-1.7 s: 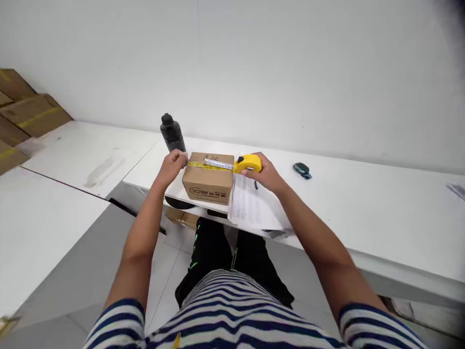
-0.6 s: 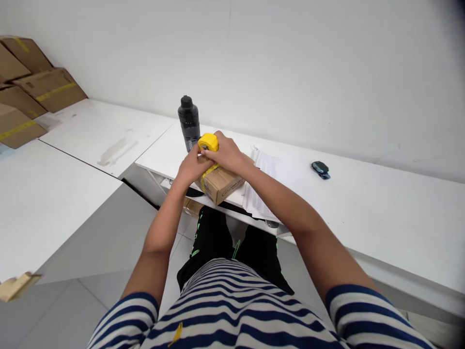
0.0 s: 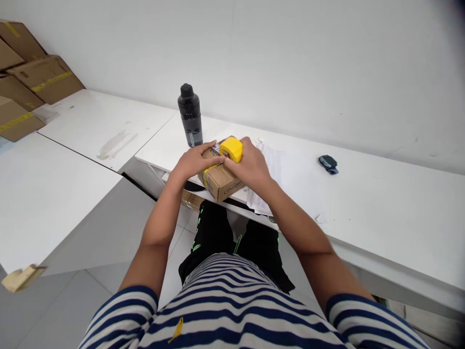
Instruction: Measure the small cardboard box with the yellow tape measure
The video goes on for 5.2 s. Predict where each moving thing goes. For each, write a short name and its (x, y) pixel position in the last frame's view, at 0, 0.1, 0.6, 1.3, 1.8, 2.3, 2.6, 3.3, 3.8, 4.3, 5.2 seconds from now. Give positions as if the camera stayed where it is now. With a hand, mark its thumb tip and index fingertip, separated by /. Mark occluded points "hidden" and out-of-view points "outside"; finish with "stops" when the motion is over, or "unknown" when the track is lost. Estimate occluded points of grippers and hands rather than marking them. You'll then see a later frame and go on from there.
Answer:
small cardboard box with yellow tape: (221, 174) (224, 170) (229, 167) (221, 170) (211, 164) (209, 174) (207, 177) (220, 166) (225, 161) (224, 137) (229, 138)
yellow tape measure: (231, 148) (248, 164) (260, 182) (274, 161) (229, 143) (183, 137) (199, 152) (254, 165) (268, 160) (355, 188) (355, 176)
left hand: (221, 159)/(217, 145) (221, 155)/(217, 143) (215, 144)/(217, 142) (201, 151)/(197, 163) (183, 149)/(186, 149) (190, 157)/(182, 144) (189, 165)/(186, 151) (197, 153)/(201, 146) (200, 151)/(201, 144) (208, 134)/(200, 125) (272, 177)/(263, 163)
right hand: (223, 159)/(235, 151) (234, 171)/(248, 164) (245, 188)/(261, 180) (264, 159)/(273, 157) (229, 135)/(228, 141) (180, 146)/(190, 135) (198, 160)/(208, 150) (247, 175)/(260, 169) (258, 169)/(268, 163) (347, 195)/(352, 182) (330, 154)/(335, 149)

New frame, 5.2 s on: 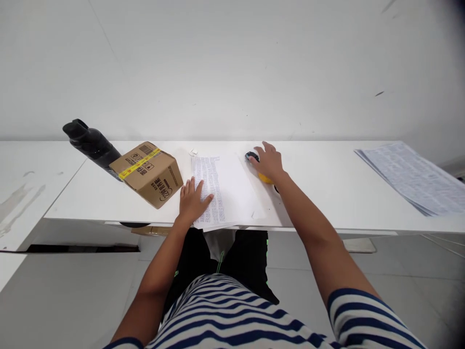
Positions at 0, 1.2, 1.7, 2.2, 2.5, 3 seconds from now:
small cardboard box with yellow tape: (148, 174) (148, 174) (148, 174) (150, 186) (167, 220) (138, 172)
left hand: (211, 195)/(201, 181) (210, 196)/(201, 184) (199, 199)/(200, 192) (162, 215)/(123, 204) (164, 249)/(129, 252) (147, 202)/(126, 195)
right hand: (250, 158)/(253, 151) (244, 172)/(242, 170) (242, 180)/(243, 175) (168, 170)/(164, 164) (190, 207)/(189, 187) (250, 254)/(251, 246)

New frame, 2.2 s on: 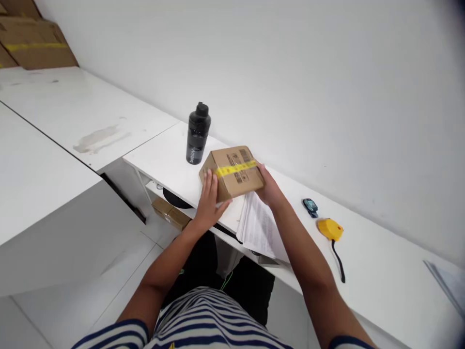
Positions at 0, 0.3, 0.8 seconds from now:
small cardboard box with yellow tape: (232, 174) (244, 211) (223, 156)
left hand: (229, 203)/(215, 176) (222, 233)/(214, 219) (216, 184)/(202, 169)
right hand: (266, 170)/(253, 162) (278, 214)/(273, 195) (284, 288)/(282, 281)

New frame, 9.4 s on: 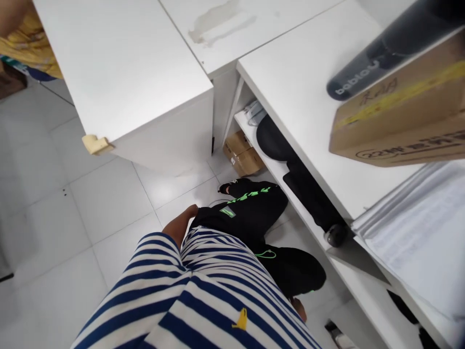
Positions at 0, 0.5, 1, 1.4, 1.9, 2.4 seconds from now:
small cardboard box with yellow tape: (407, 111) (407, 111) (407, 111) outside (455, 126) (455, 126)

